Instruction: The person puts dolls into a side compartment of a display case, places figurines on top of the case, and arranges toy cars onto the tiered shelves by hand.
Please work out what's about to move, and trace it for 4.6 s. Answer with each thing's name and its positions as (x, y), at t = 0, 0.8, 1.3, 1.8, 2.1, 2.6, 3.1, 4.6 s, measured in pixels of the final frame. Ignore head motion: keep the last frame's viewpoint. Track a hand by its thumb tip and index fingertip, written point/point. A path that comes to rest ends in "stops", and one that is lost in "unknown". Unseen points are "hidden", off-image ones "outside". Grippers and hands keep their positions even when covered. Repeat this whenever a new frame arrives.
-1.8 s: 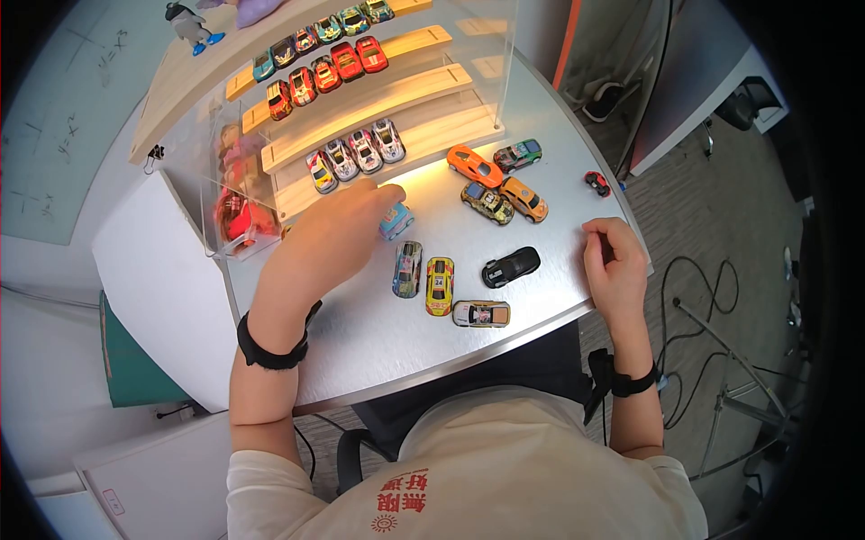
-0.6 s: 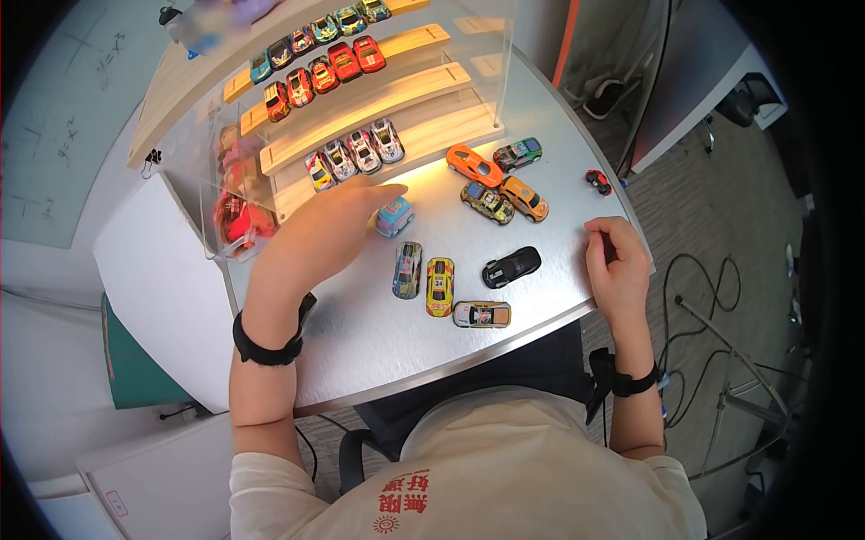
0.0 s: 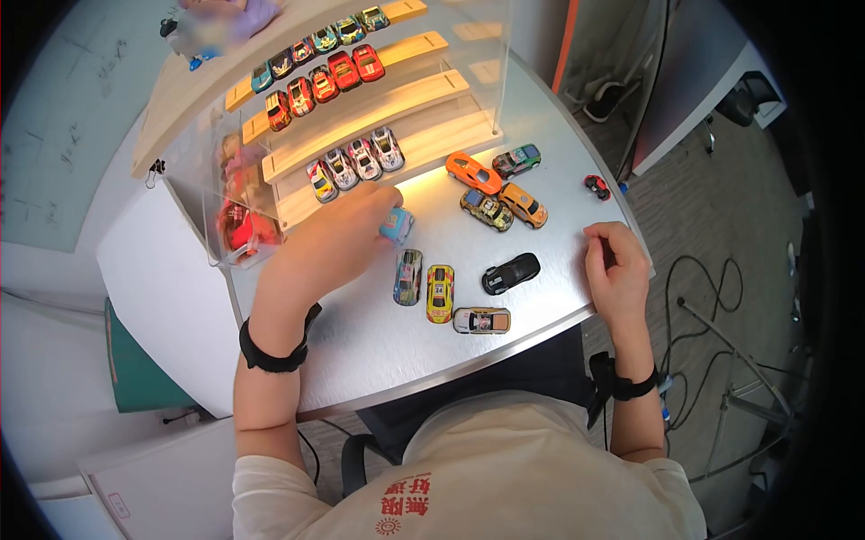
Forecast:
white and tan toy car: (481, 320) (481, 320) (481, 320) (481, 320) (481, 320) (498, 313) (485, 244) hidden
left hand: (383, 242)/(392, 205) (390, 230)/(393, 187) (394, 308)/(405, 246) (398, 307)/(409, 260) (399, 314)/(410, 262) (470, 342)/(496, 322) (444, 274)/(453, 248) (436, 176)/(429, 145)

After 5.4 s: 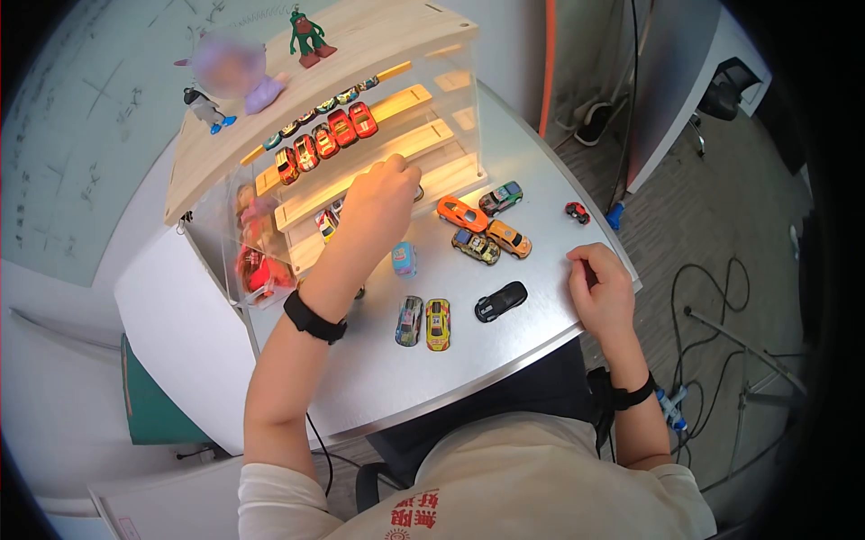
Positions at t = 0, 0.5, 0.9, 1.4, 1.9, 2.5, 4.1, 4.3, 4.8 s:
white and tan toy car: (418, 193) (417, 202) (412, 190) (408, 185) (414, 205) (407, 187) (407, 184) (405, 172) (411, 181)
left hand: (406, 195)/(407, 183) (411, 224)/(416, 203) (418, 231)/(414, 197) (415, 222)/(407, 189) (395, 239)/(402, 214) (417, 238)/(414, 204) (430, 234)/(426, 200) (428, 225)/(421, 185) (425, 226)/(422, 191)

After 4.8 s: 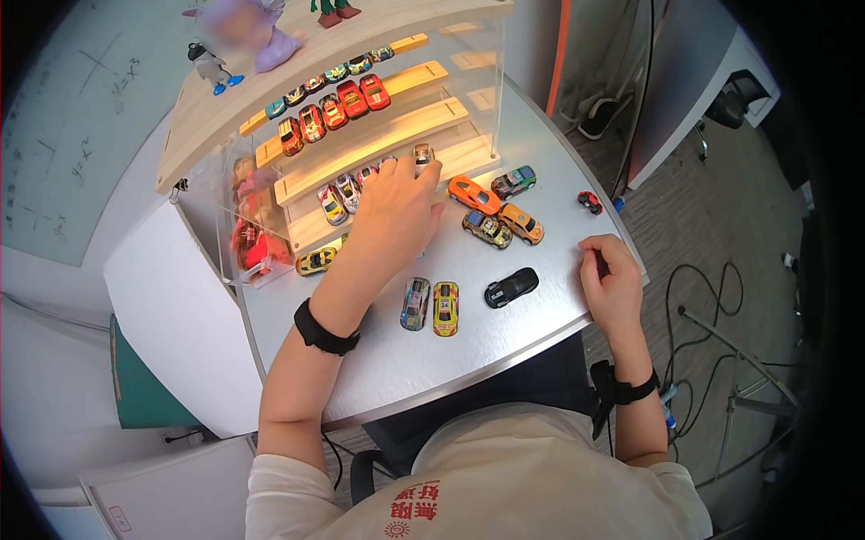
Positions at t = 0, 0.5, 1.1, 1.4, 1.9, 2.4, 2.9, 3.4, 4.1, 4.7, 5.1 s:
left hand: (436, 206)/(434, 169) (437, 210)/(433, 164) (426, 207)/(429, 164) (426, 205)/(428, 165) (427, 211)/(428, 168) (417, 210)/(408, 173) (414, 221)/(395, 185) (410, 219)/(391, 181) (355, 207)/(342, 154) (290, 194)/(301, 152) (270, 184)/(273, 146)

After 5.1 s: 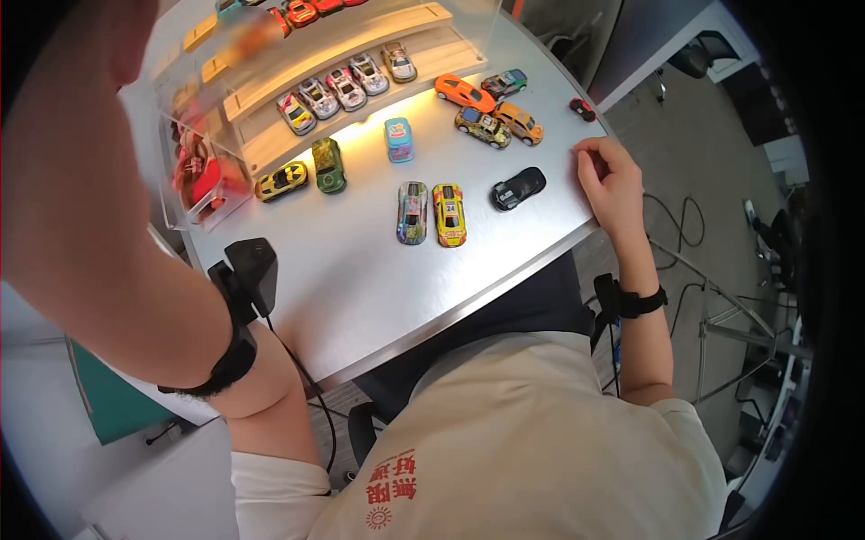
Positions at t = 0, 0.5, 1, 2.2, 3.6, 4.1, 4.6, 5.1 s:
light blue toy van: (399, 140) (399, 140) hidden (458, 126) (424, 45) (422, 48) (425, 48) (433, 46)
left hand: (268, 1)/outside (393, 99)/(381, 50) (411, 145)/(392, 128) (428, 135)/(429, 118) (225, 60)/(179, 29) (180, 71)/(140, 37) (192, 61)/(148, 40) (202, 67)/(157, 34)
right hand: (582, 155)/(581, 150) (584, 155)/(582, 150) (587, 155)/(585, 150) (593, 157)/(588, 151) (425, 65)/(452, 57) (453, 38)/(454, 30) (432, 56)/(424, 34) (451, 53)/(434, 37)

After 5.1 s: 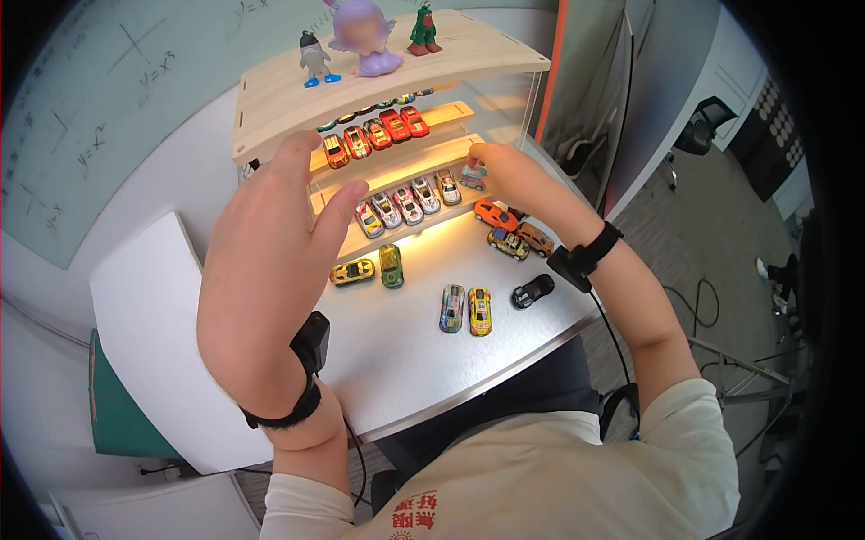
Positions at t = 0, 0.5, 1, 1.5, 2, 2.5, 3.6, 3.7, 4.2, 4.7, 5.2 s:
left hand: (346, 187)/(309, 147) (346, 189)/(313, 148) (349, 193)/(316, 151) (357, 192)/(322, 149) (360, 192)/(326, 148) (362, 194)/(325, 150) (333, 175)/(295, 151) (332, 172)/(296, 152) (319, 157)/(293, 149) (317, 163)/(286, 155) (321, 164)/(285, 160)
right hand: (486, 180)/(474, 166) (492, 171)/(478, 160) (479, 180)/(480, 172) (487, 186)/(473, 174) (479, 181)/(468, 166) (474, 181)/(464, 164) (596, 270)/(590, 247) (599, 280)/(593, 259) (594, 286)/(585, 268) (498, 194)/(477, 181) (483, 192)/(463, 182)

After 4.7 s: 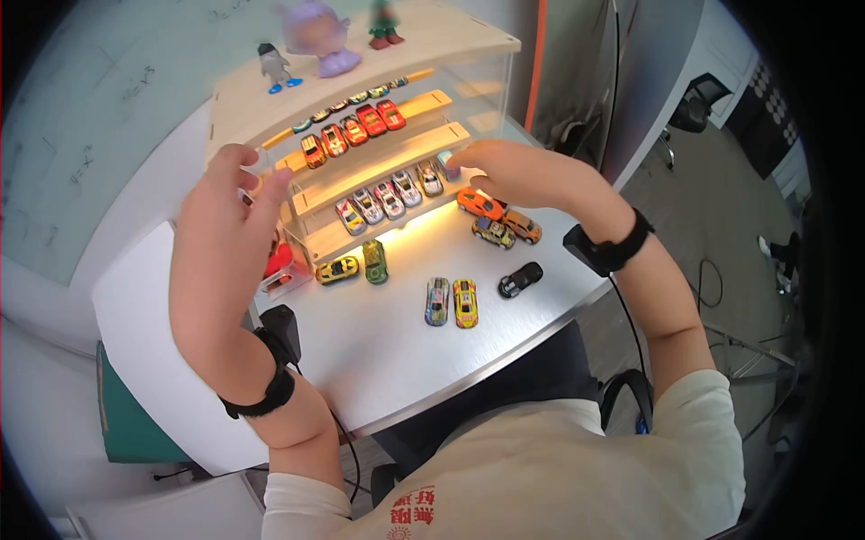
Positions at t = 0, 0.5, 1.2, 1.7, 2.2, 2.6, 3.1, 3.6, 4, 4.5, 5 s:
light blue toy van: (447, 165) (443, 166) (431, 89) hidden hidden hidden (420, 74) stops
left hand: (280, 170)/(252, 164) (284, 171)/(253, 168) (277, 173)/(246, 173) (266, 179)/(237, 177) (267, 177)/(239, 178) (269, 179)/(242, 190) (315, 175)/(288, 174) (359, 195)/(338, 169) (367, 213)/(359, 177) (338, 203)/(324, 172) (350, 193)/(334, 170)
right hand: (477, 183)/(455, 170) (463, 181)/(444, 172) (438, 111)/(430, 92) (399, 75)/(392, 60) (409, 71)/(404, 58) (492, 167)/(463, 137) (546, 307)/(523, 250) (530, 302)/(520, 272) (533, 289)/(535, 264) (532, 286)/(533, 264) (540, 284)/(525, 252)

